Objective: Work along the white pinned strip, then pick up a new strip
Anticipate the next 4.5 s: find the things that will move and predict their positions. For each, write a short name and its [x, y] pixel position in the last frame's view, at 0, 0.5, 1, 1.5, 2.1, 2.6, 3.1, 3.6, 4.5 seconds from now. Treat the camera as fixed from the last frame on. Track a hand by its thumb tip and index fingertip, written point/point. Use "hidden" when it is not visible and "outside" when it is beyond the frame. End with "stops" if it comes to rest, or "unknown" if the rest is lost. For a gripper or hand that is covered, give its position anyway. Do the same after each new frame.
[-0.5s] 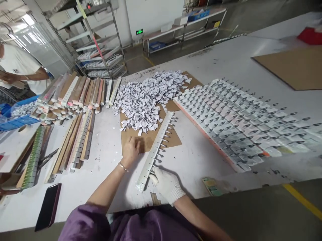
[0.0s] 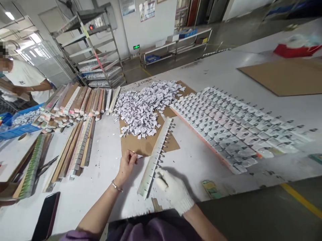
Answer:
white pinned strip: [155, 157] [157, 154] [157, 158] [159, 155] [159, 152] [159, 149] [156, 154] stops
small white piece: [139, 156] [143, 186] [149, 194] [154, 205] hidden hidden hidden hidden hidden
small white piece: hidden hidden hidden hidden hidden hidden hidden [137, 169] [144, 190]
left hand: [136, 154]/[135, 159] [141, 180]/[138, 183] [145, 193]/[145, 199] [152, 200]/[149, 205] [144, 172]/[147, 173] [143, 173]/[146, 176] [139, 140]/[138, 140] [135, 167]/[133, 169] [140, 190]/[139, 194]
right hand: [158, 179]/[155, 171] [147, 188]/[148, 191] [152, 195]/[152, 200] [158, 202]/[166, 216] [158, 193]/[160, 195] [155, 189]/[156, 191] [153, 182]/[153, 181] [152, 181]/[147, 169] [147, 195]/[149, 201]

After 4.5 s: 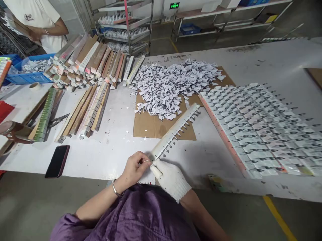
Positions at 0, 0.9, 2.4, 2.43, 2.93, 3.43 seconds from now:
white pinned strip: [173, 135] [173, 135] [175, 131] [174, 130] [174, 134] [214, 132]
left hand: [151, 162]/[148, 165] [155, 170]/[150, 172] [151, 149]/[154, 151] [151, 150]/[154, 151] [164, 167]/[165, 158] [164, 162]/[165, 160]
right hand: [154, 168]/[154, 173] [159, 175]/[157, 175] [159, 165]/[158, 167] [159, 165]/[157, 166] [172, 169]/[170, 162] [214, 165]/[211, 165]

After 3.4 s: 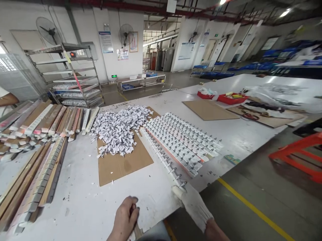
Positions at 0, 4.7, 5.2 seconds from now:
white pinned strip: [161, 156] [150, 152] [150, 152]
slotted wooden strip: hidden [48, 180] [62, 182]
left hand: [137, 206]/[139, 203] [56, 194]/[49, 195] [68, 187]/[59, 188]

